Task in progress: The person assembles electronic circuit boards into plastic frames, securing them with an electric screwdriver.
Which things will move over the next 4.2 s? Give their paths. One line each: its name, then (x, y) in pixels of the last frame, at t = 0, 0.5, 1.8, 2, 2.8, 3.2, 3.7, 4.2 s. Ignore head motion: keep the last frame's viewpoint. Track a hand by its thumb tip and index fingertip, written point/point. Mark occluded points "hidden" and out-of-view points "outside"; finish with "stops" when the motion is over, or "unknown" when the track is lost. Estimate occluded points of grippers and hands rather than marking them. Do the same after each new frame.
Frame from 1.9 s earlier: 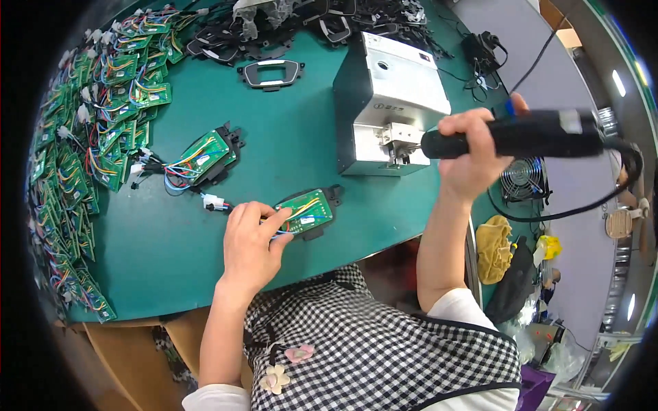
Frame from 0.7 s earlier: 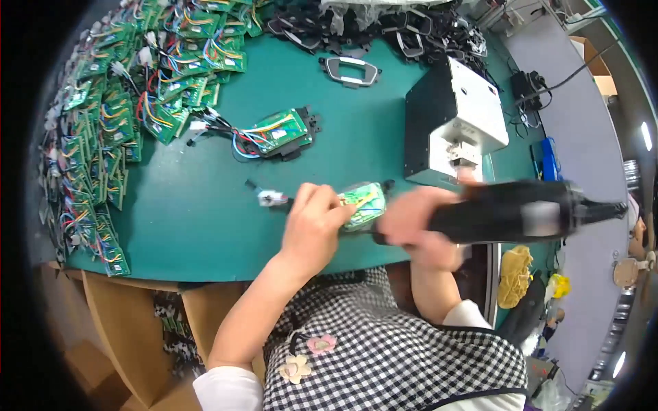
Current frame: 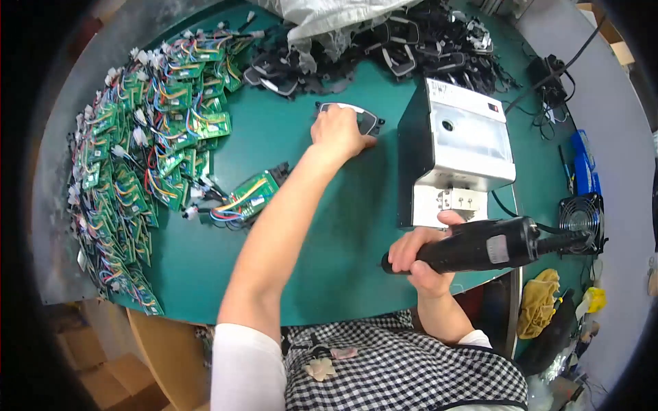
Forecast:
black electric screwdriver: (468, 248) (475, 278) (546, 206) (491, 247) (447, 219) (444, 225) stops
black plastic frame: (352, 120) (336, 253) (336, 253) (337, 252) stops
green circuit board with wires: hidden hidden (309, 252) (332, 255) (338, 254) stops
left hand: (364, 129)/(342, 120) (272, 259)/(270, 249) (309, 275)/(294, 241) (327, 274)/(320, 244) (334, 275)/(328, 243) stops
right hand: (412, 269)/(442, 202) (428, 278)/(475, 220) (501, 211)/(537, 148) (442, 248)/(504, 173) (379, 232)/(433, 155) (355, 243)/(394, 166) (375, 238)/(428, 152) (374, 237)/(425, 153)

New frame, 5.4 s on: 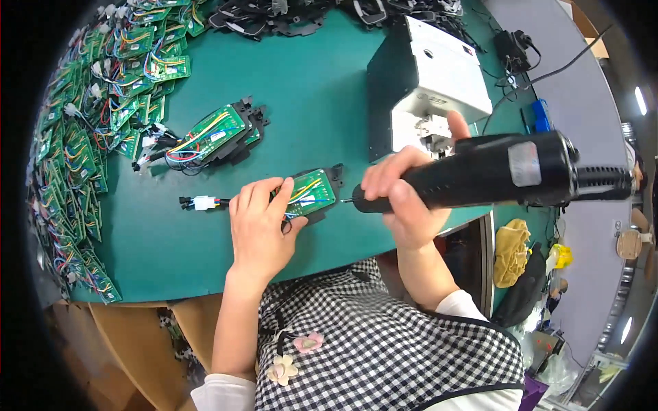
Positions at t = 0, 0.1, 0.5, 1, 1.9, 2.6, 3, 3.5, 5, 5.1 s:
black electric screwdriver: (471, 175) (457, 158) (419, 176) (529, 144) (305, 112) (527, 172) (417, 207) (409, 170) (399, 182) (391, 188)
black plastic frame: (314, 193) (315, 195) (311, 197) (314, 198) hidden (318, 194) (323, 190) (327, 193) (319, 193) (317, 194)
green circuit board with wires: (308, 194) (310, 196) (306, 197) (309, 197) hidden (315, 192) (320, 190) (324, 193) (318, 190) (315, 191)
left hand: (295, 224)/(291, 184) (297, 226)/(292, 185) (298, 225)/(294, 187) (293, 225)/(287, 201) (305, 224)/(301, 212) (292, 221)/(293, 203) (293, 210)/(302, 206) (297, 212)/(305, 206) stops
right hand: (393, 185)/(449, 112) (368, 179)/(418, 104) (373, 198)/(385, 131) (478, 139)/(511, 95) (255, 186)/(254, 129) (485, 164)/(522, 113) (332, 215)/(404, 118) (338, 213)/(379, 109) (308, 218)/(341, 130) (305, 220)/(334, 133)

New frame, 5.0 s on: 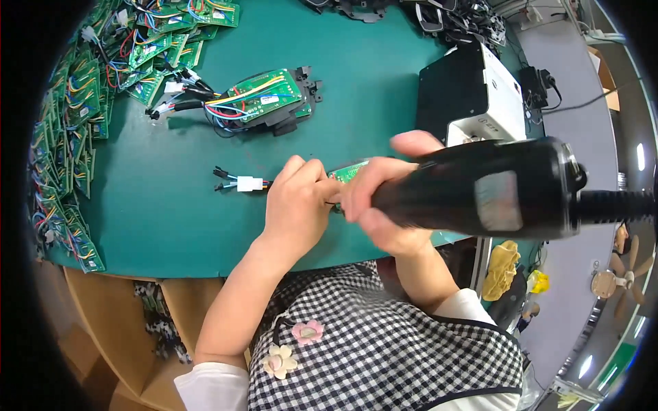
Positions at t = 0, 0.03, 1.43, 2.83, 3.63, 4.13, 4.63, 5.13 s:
black electric screwdriver: (468, 190) (458, 194) (490, 199) (509, 287) (499, 179) (505, 184) (514, 205) (495, 152)
black plastic frame: (350, 181) (347, 181) (282, 97) stops
green circuit board with wires: (350, 178) (346, 178) (280, 93) stops
black plastic frame: hidden hidden (354, 50) (333, 179) (333, 179) (333, 179) (329, 174) (336, 173)
green circuit board with wires: hidden hidden hidden hidden hidden hidden (314, 177) (329, 176)
left hand: (331, 195)/(337, 192) (330, 196)/(336, 193) (316, 69)/(336, 43) (275, 236)/(287, 224) (205, 94)/(201, 47) unknown
right hand: (368, 207)/(421, 128) (362, 208)/(412, 130) (440, 208)/(473, 156) (537, 317)/(579, 209) (542, 191)/(537, 109) (521, 189)/(518, 133) (519, 205)/(533, 149) (459, 139)/(482, 96)

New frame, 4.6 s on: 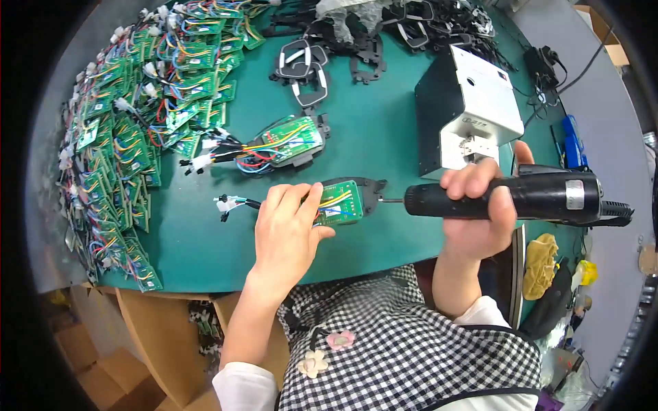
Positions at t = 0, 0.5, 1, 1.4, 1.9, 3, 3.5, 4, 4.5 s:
black electric screwdriver: (506, 198) (476, 152) (383, 79) (510, 151) (567, 152) (532, 195) (538, 195) (425, 123) (517, 171)
black plastic frame: (344, 199) (355, 198) (357, 199) (361, 202) (379, 209) (381, 207) (381, 209) (377, 223) (383, 213)
green circuit board with wires: (334, 203) (351, 201) (352, 201) (357, 205) (374, 209) (378, 208) (379, 209) (373, 219) (381, 211)
left hand: (322, 231)/(320, 187) (338, 227)/(340, 186) (341, 223)/(340, 187) (349, 226)/(348, 191) (355, 236)/(361, 198) (359, 233)/(364, 198) (364, 233)/(363, 213) (369, 237)/(368, 224) (366, 232)/(369, 212)
right hand: (505, 197)/(519, 138) (435, 149)/(459, 102) (341, 139)/(350, 101) (467, 145)/(484, 108) (515, 147)/(547, 103) (471, 185)/(516, 154) (492, 180)/(536, 133) (348, 184)/(362, 128) (425, 188)/(441, 138)

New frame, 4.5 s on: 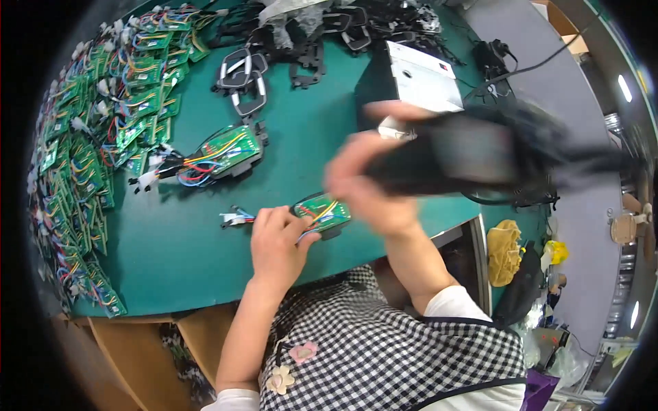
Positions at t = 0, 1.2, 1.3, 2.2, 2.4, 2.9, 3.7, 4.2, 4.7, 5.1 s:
black electric screwdriver: (452, 154) (360, 176) (358, 181) (279, 53) (246, 66) (283, 201) (517, 157) (483, 177) (441, 168) (442, 196)
black plastic frame: (324, 215) hidden hidden (230, 147) stops
green circuit board with wires: (322, 213) hidden hidden (227, 144) stops
black plastic frame: (248, 95) (248, 95) (248, 95) (248, 95) (233, 99) (264, 136) (329, 209) (325, 212) stops
green circuit board with wires: hidden hidden hidden (147, 102) (148, 104) (81, 126) (322, 227) (322, 216) stops
left hand: (309, 236)/(308, 215) (301, 219)/(303, 223) (302, 219)/(303, 223) (150, 120)/(149, 99) (143, 124)/(140, 93) (97, 151)/(76, 121) (306, 253)/(317, 211) (316, 242)/(311, 207) (320, 244)/(313, 209) (321, 245)/(315, 210)
right hand: (350, 182)/(363, 128) (293, 230)/(293, 157) (295, 233)/(294, 162) (273, 84)/(293, 49) (249, 101)/(269, 66) (317, 183)/(289, 142) (469, 148)/(505, 106) (432, 167)/(481, 126) (373, 169)/(427, 119) (351, 201)/(390, 138)

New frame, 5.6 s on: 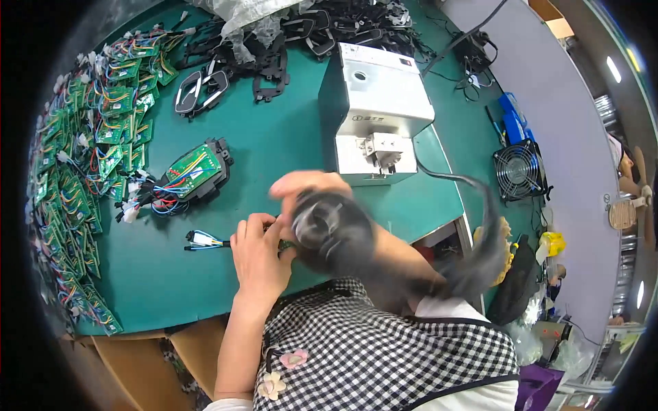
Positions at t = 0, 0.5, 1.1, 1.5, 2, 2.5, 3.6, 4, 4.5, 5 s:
black electric screwdriver: (327, 228) (480, 155) (414, 243) (474, 213) (451, 176) (334, 180) (503, 164) (462, 191) (363, 224) (350, 232)
black plastic frame: (299, 226) (299, 223) (300, 227) (297, 226) (301, 226) (290, 240) (296, 223) (294, 218) (295, 217) (288, 222)
green circuit board with wires: (285, 242) (296, 225) (298, 229) (294, 226) (298, 225) (287, 237) (293, 222) (292, 218) (293, 217) (286, 218)
left hand: (290, 251)/(285, 222) (292, 249)/(281, 220) (296, 253)/(286, 227) (291, 249)/(274, 213) (287, 254)/(276, 239) (292, 256)/(281, 242) (282, 250)/(270, 224) (292, 243)/(265, 197) (293, 241)/(268, 197) (286, 244)/(268, 211)
right hand: (296, 247)/(279, 190) (414, 157)/(456, 108) (325, 242)/(333, 193) (378, 206)/(419, 165) (390, 173)/(448, 116) (257, 221)/(261, 158) (421, 148)/(465, 104) (402, 187)/(456, 128) (283, 241)/(323, 163) (294, 278)/(298, 202)

